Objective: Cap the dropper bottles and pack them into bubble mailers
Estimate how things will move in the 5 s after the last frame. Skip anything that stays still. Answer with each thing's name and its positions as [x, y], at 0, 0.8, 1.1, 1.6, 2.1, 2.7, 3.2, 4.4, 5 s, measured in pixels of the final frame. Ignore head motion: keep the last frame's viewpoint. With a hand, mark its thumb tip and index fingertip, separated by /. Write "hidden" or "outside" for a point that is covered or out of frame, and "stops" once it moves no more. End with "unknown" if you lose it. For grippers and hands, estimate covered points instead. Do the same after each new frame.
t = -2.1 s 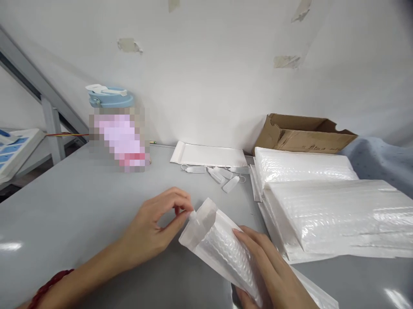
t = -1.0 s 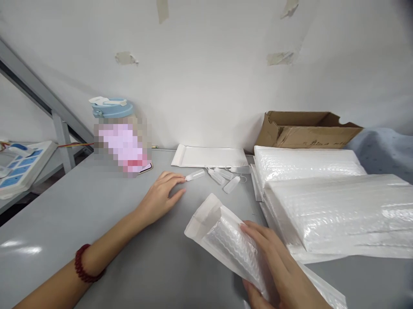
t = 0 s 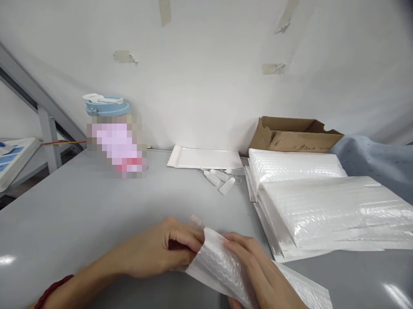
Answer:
white bubble mailer: [248, 276] [249, 275] [253, 270] [247, 267] [244, 267] [243, 279] [235, 272] [238, 302] [236, 301]
small translucent dropper bottle: [212, 178] [214, 180] [200, 187] hidden hidden hidden hidden hidden hidden
left hand: [196, 257]/[211, 278] [211, 186]/[220, 185] [199, 192]/[205, 184] [206, 237]/[214, 236] [202, 229]/[211, 241] [209, 225]/[218, 234] [208, 219]/[199, 241] unknown
right hand: [246, 287]/[224, 243] [244, 294]/[229, 236] [245, 284]/[235, 232] [242, 276]/[233, 230] [239, 295]/[238, 225] [239, 263]/[234, 246] [243, 266]/[233, 239] [230, 286]/[223, 243] [231, 283]/[224, 241]

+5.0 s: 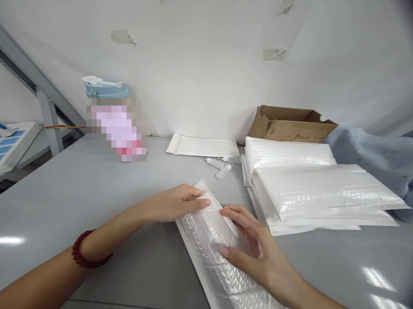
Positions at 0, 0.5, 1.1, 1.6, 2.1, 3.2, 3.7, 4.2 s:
white bubble mailer: [225, 260] [226, 256] [221, 244] [221, 242] [221, 245] [227, 248] [230, 258] [225, 251]
left hand: [213, 202]/[197, 212] [208, 196]/[206, 192] [199, 198]/[197, 183] [203, 206]/[206, 201] [207, 217]/[206, 191] [201, 203]/[197, 186] [201, 210]/[208, 211] unknown
right hand: [221, 246]/[218, 216] [219, 238]/[220, 208] [210, 261]/[205, 211] [214, 242]/[211, 204] [225, 216]/[222, 202] [215, 242]/[205, 214] [217, 239]/[207, 209] [216, 238]/[207, 207]

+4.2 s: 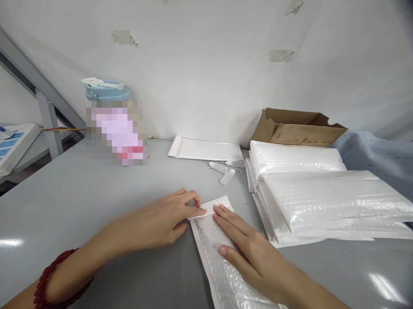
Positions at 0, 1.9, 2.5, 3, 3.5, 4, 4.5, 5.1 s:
white bubble mailer: [231, 264] [361, 224] [309, 159] [312, 157] stops
white bubble mailer: [206, 149] [206, 149] [206, 149] [218, 148] [205, 138] [212, 222] [230, 243] [222, 238]

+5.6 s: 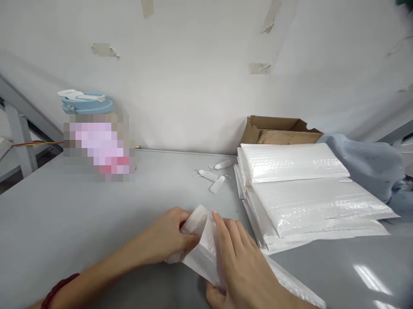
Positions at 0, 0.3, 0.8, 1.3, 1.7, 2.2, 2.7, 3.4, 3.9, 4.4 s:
white bubble mailer: [236, 266] [238, 264] [250, 271] [249, 271] [250, 274] [251, 284] [253, 284] [241, 273] [242, 272] [251, 276]
small translucent dropper bottle: [217, 184] [217, 184] [194, 197] [205, 211] [199, 214] hidden hidden hidden hidden hidden
small translucent dropper bottle: [208, 175] [208, 175] [208, 175] [208, 175] [208, 175] [208, 175] [208, 175] [191, 224] [206, 234] hidden
left hand: [198, 243]/[192, 245] [212, 191]/[202, 201] [214, 202]/[205, 199] [207, 206]/[205, 208] [205, 218]/[202, 208] [211, 238]/[219, 248] [205, 179]/[206, 173] [190, 220]/[189, 221] [200, 224]/[201, 229] [205, 239]/[213, 249]
right hand: [222, 279]/[211, 213] [230, 273]/[221, 216] [225, 272]/[226, 209] [225, 261]/[228, 207] [226, 263]/[227, 208] [227, 264]/[226, 211] [226, 266]/[226, 212] [223, 264]/[224, 212] [226, 271]/[219, 214] [226, 278]/[215, 216]

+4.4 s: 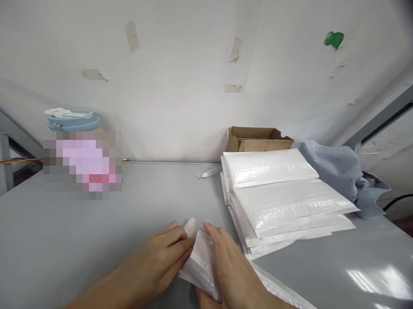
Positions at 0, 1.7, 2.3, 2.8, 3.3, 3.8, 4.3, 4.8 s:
white bubble mailer: [229, 279] [225, 277] [214, 281] [210, 280] [209, 278] [205, 279] [206, 284] [207, 292]
left hand: [188, 247]/[196, 257] [188, 262]/[193, 284] unknown
right hand: [211, 288]/[199, 223] [211, 287]/[200, 227] [193, 280]/[208, 263] [215, 245]/[205, 250] [211, 239]/[204, 242] [209, 239]/[201, 239] [208, 241]/[199, 240] [208, 242]/[198, 237]

